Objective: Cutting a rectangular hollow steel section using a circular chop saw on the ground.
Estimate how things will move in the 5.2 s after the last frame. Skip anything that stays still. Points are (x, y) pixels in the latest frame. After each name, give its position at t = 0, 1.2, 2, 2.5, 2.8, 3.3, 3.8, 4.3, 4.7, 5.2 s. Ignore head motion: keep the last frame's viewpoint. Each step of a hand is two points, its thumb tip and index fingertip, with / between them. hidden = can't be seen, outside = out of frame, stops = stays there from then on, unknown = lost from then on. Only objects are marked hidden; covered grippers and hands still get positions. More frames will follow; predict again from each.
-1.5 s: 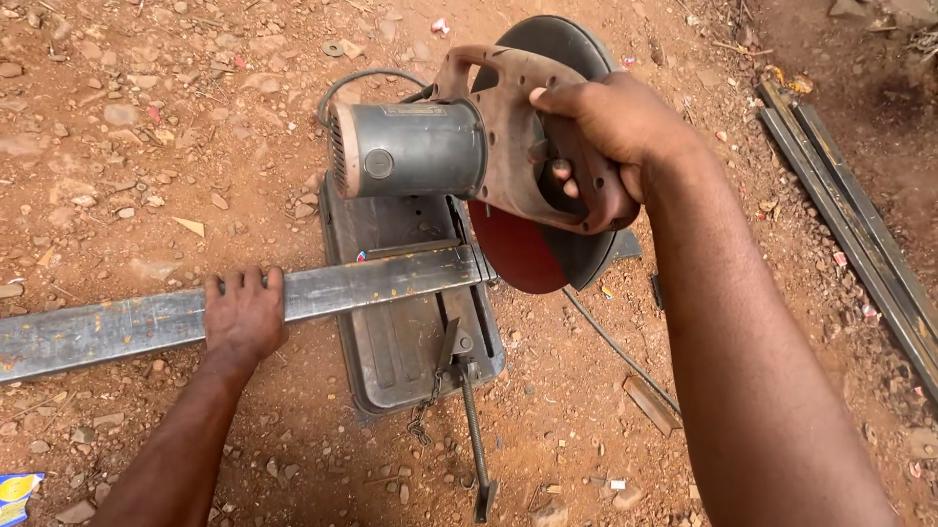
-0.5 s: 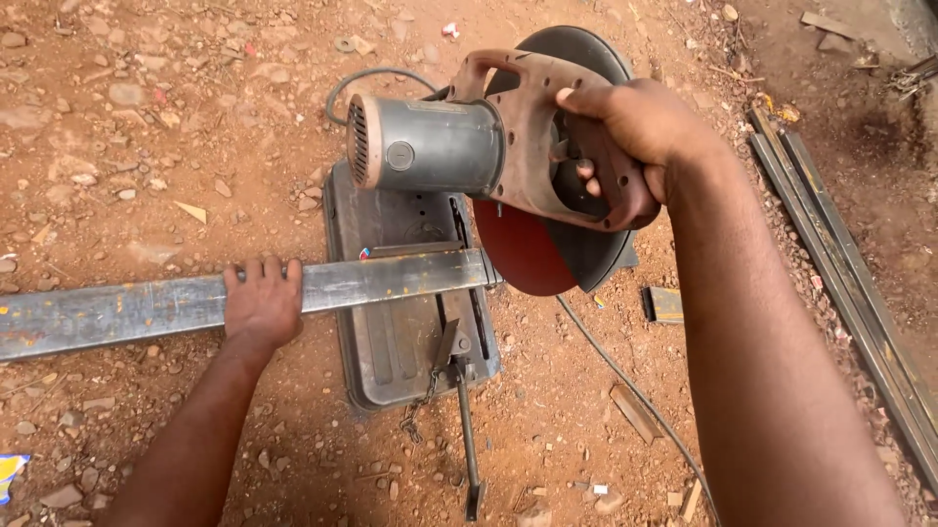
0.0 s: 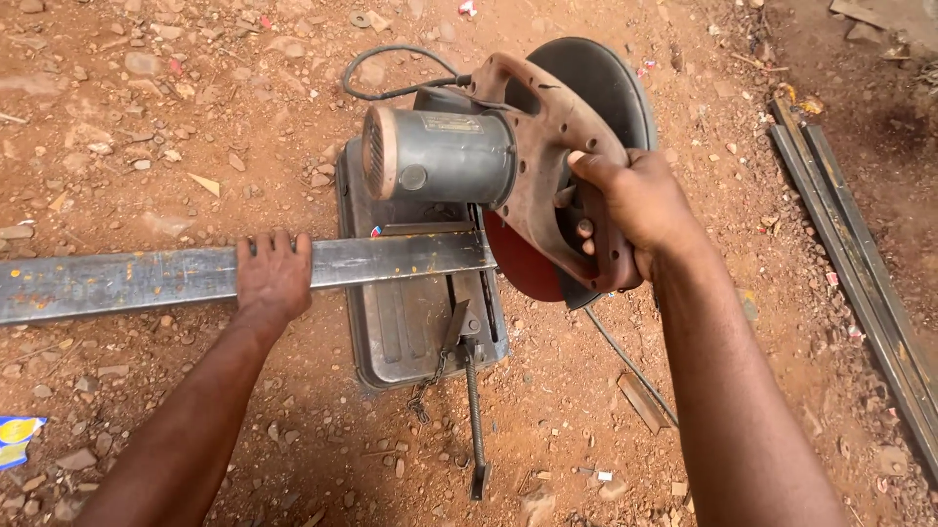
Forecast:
long rectangular steel tube: (273, 271) (244, 271) (290, 260) (281, 264) (257, 263) (211, 298) (214, 297) (195, 273) (233, 285) (245, 276)
chop saw with pivoting head: (520, 164) (556, 171) (558, 192) (557, 202) (552, 200) (522, 196) (481, 184) (525, 204) (536, 209) (534, 209)
left hand: (294, 289)/(296, 251) (240, 299)/(247, 257) (224, 293)/(244, 253) (226, 301)/(245, 259) (235, 304)/(239, 254) (245, 303)/(243, 278) (267, 294)/(250, 291) (208, 290)/(222, 252) (228, 290)/(241, 243) (237, 287)/(242, 245)
right hand: (575, 161)/(572, 178) (596, 166)/(594, 176) (577, 211)/(574, 224) (573, 221)/(570, 229) (573, 228)/(567, 241) (515, 208)/(514, 211) (477, 193)/(473, 197) (557, 251)/(557, 250) (572, 227)/(569, 233) (568, 252)/(567, 264)

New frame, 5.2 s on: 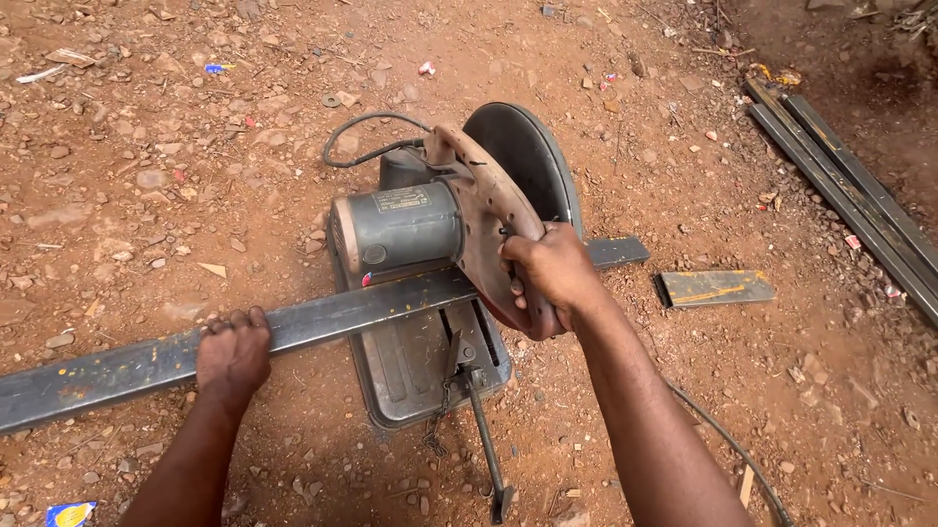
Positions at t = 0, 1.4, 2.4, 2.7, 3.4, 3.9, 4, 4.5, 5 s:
long rectangular steel tube: (256, 337) (249, 347) (247, 350) (237, 353) (236, 342) (243, 344) (242, 344) (258, 330) (274, 333)
chop saw with pivoting head: (466, 220) (470, 190) (452, 198) (443, 205) (439, 201) (447, 193) (453, 185) (464, 206) (464, 213)
left hand: (251, 348)/(250, 310) (257, 358)/(269, 307) (261, 352)/(277, 313) (257, 354)/(275, 308) (253, 349)/(274, 306) (275, 357)/(266, 310) (270, 354)/(264, 315) (256, 350)/(262, 316) (242, 367)/(245, 333)
right hand: (504, 249)/(507, 260) (502, 158)/(510, 179) (492, 168)/(497, 185) (491, 191)/(492, 211) (489, 196)/(490, 208) (488, 159)/(494, 180) (489, 156)/(495, 172) (498, 209)/(499, 220) (489, 217)/(491, 235)

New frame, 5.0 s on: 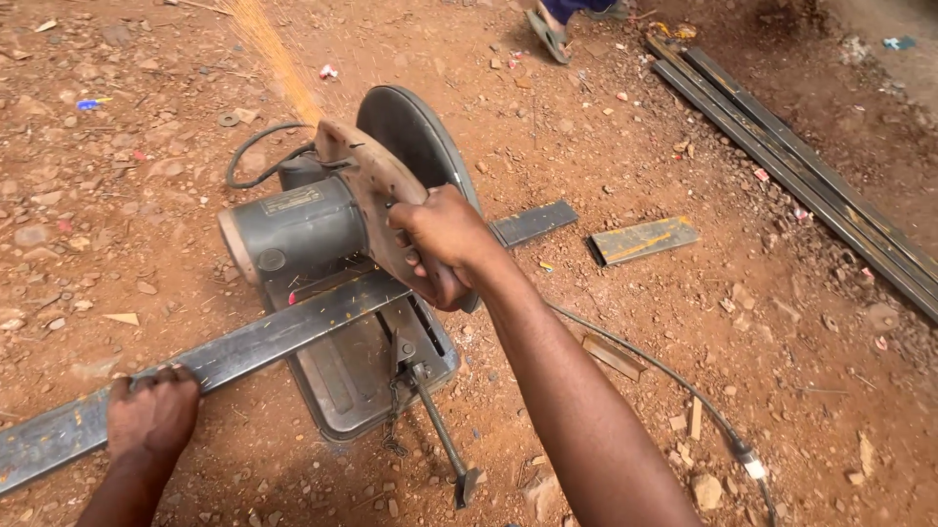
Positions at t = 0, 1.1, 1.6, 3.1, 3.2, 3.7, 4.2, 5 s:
long rectangular steel tube: (205, 367) (289, 342) (278, 346) (263, 328) (270, 325) (271, 337) (261, 342) (482, 332)
chop saw with pivoting head: (366, 212) (347, 221) (353, 217) (366, 219) (367, 225) (371, 230) (375, 222) (160, 172)
left hand: (174, 410)/(172, 374) (174, 396)/(165, 378) (177, 401)/(168, 376) (187, 389)/(177, 358) (191, 384)/(178, 358) (204, 407)/(194, 362) (204, 378)/(188, 373) (125, 456)/(60, 421)
right hand: (392, 213)/(399, 230) (383, 225)/(396, 247) (386, 228)/(397, 248) (394, 224)/(411, 249) (396, 224)/(414, 250) (400, 227)/(413, 254) (403, 224)/(413, 246) unknown

